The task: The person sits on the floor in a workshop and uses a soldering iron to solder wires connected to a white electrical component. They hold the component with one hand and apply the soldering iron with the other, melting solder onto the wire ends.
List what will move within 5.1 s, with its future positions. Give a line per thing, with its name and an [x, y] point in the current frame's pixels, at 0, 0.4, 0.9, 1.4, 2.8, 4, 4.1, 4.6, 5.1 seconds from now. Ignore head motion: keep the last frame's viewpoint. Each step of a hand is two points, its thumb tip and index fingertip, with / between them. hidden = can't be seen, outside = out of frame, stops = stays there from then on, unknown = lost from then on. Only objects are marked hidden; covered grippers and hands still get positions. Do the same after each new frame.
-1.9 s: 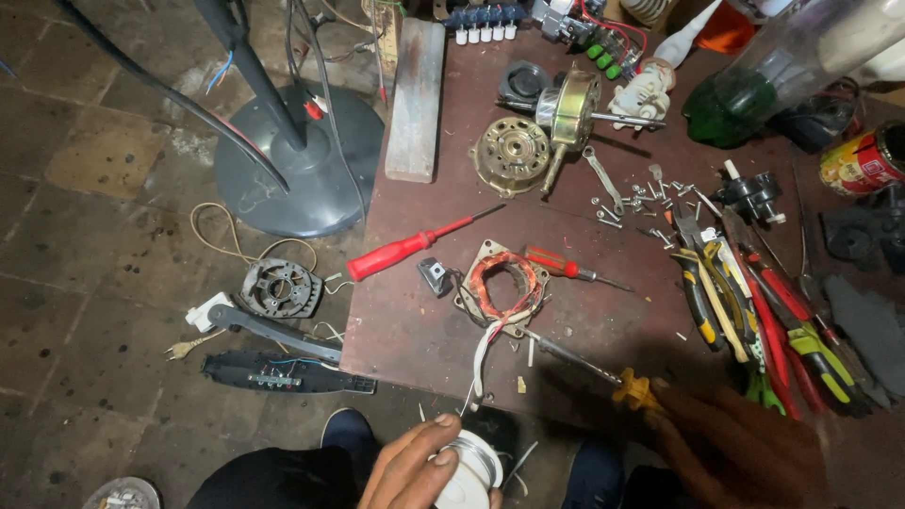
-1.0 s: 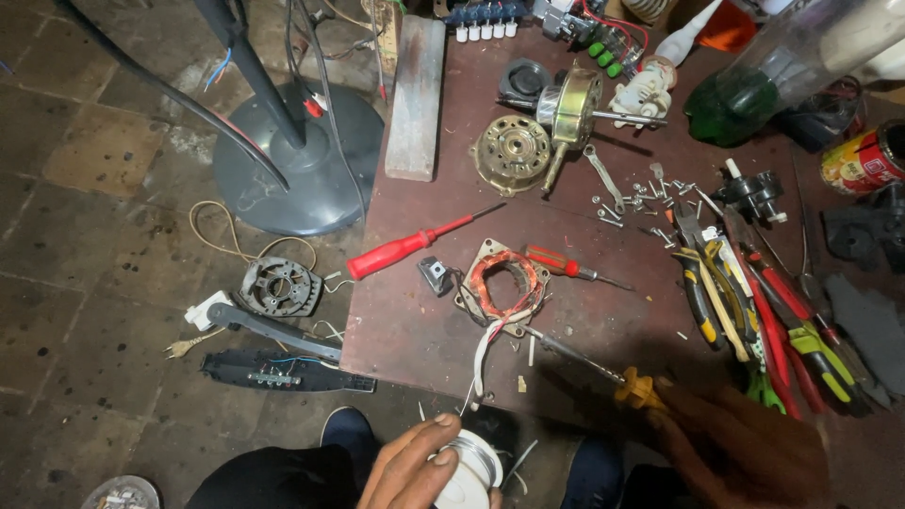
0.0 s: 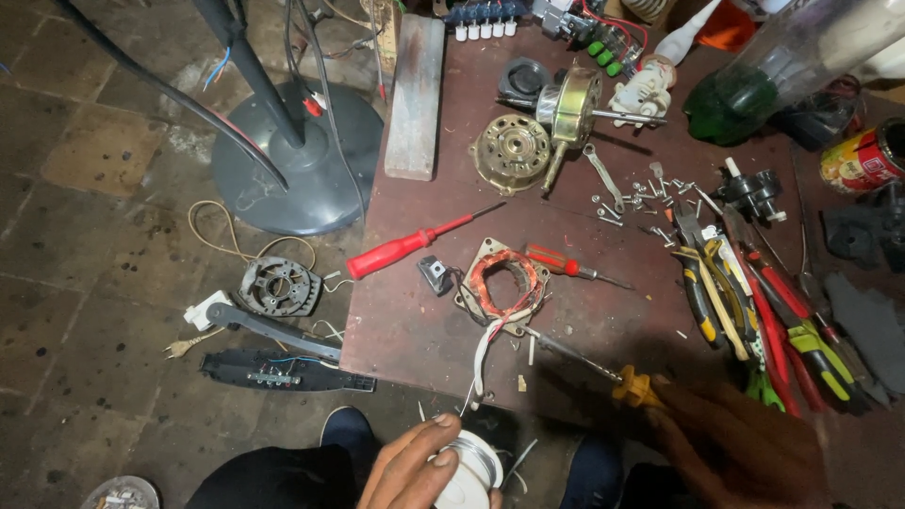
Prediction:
white spool of solder wire: [465, 474] [466, 473] [468, 473] [467, 473] [464, 474] [470, 471] [469, 469] [483, 463] [487, 455]
left hand: [506, 495]/[454, 439] [506, 499]/[455, 437] [506, 495]/[456, 437] [506, 494]/[457, 439] [502, 493]/[453, 440] [506, 489]/[463, 439] [506, 491]/[464, 437] [494, 475]/[483, 434] [499, 471]/[489, 430]
right hand: [658, 412]/[657, 388] [657, 416]/[653, 388] [661, 414]/[658, 385] [656, 416]/[659, 392] [654, 418]/[654, 385] [663, 417]/[654, 382] [665, 415]/[653, 389] [670, 411]/[660, 442] [658, 418]/[646, 394]

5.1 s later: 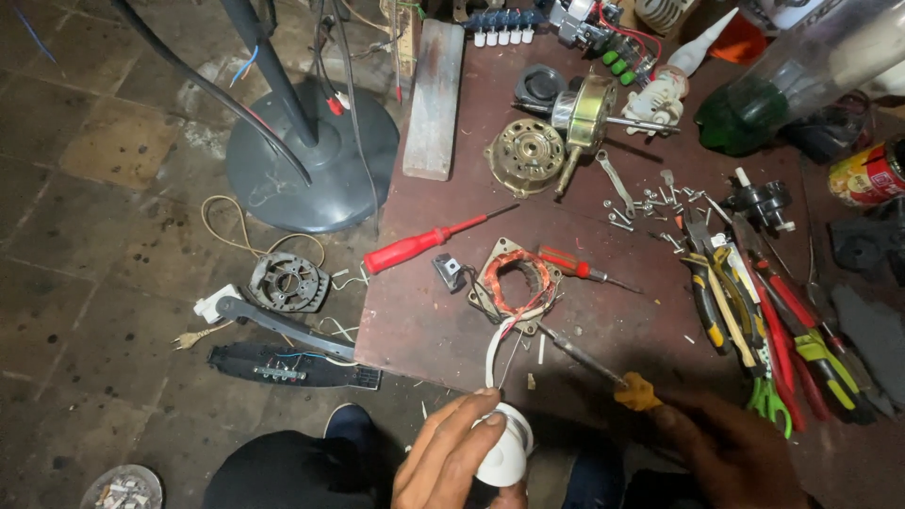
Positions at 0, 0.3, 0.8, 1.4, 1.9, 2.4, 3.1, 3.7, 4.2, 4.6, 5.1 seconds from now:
white spool of solder wire: [501, 445] [506, 440] [509, 434] [509, 434] [509, 434] [509, 433] [510, 433] [511, 432] stops
left hand: [512, 461]/[503, 420] [512, 446]/[510, 411] [513, 437]/[514, 407] [518, 434]/[513, 404] [514, 432]/[514, 406] [513, 433]/[513, 405] [513, 436]/[512, 407] [517, 446]/[514, 404] [513, 434]/[513, 402] stops

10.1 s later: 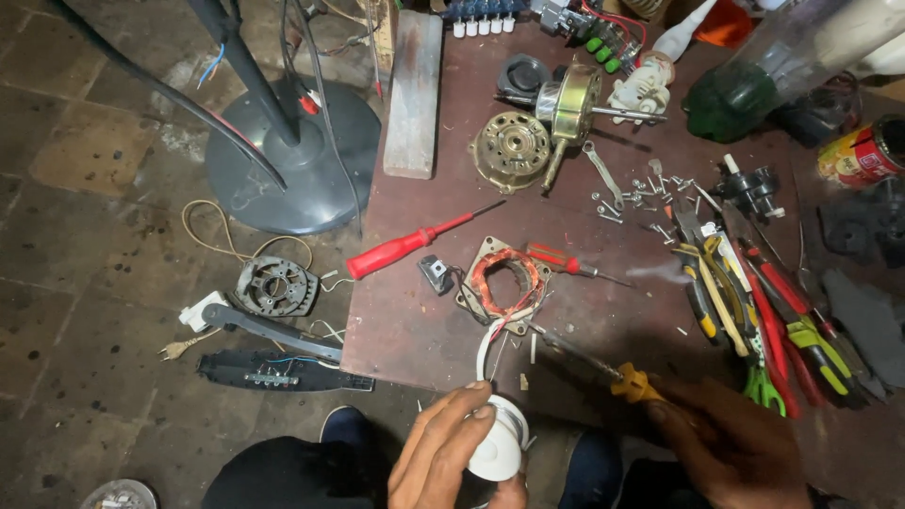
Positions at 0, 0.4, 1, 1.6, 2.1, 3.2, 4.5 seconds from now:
left hand: [498, 442]/[495, 410] [498, 447]/[479, 408] [495, 448]/[477, 407] [497, 456]/[474, 407] stops

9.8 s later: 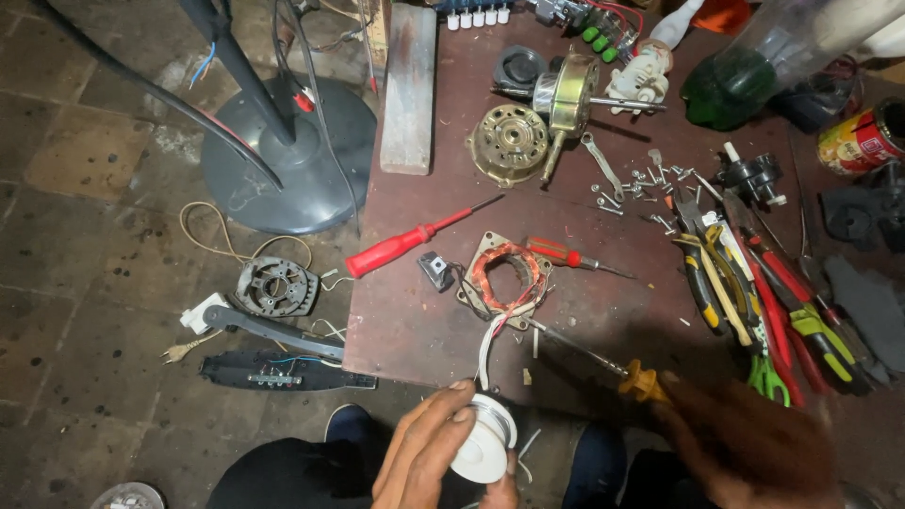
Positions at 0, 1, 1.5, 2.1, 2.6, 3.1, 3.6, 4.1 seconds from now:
yellow-handled soldering iron: [639, 380] [643, 385] [638, 381] [642, 383] [639, 380] [635, 379] [637, 379] [670, 382]
right hand: [663, 415]/[664, 385] [667, 416]/[673, 387] [662, 408]/[661, 384] [662, 408]/[663, 381] [663, 409]/[661, 377] [657, 410]/[657, 379] [665, 408]/[663, 375] [696, 410]/[713, 385]

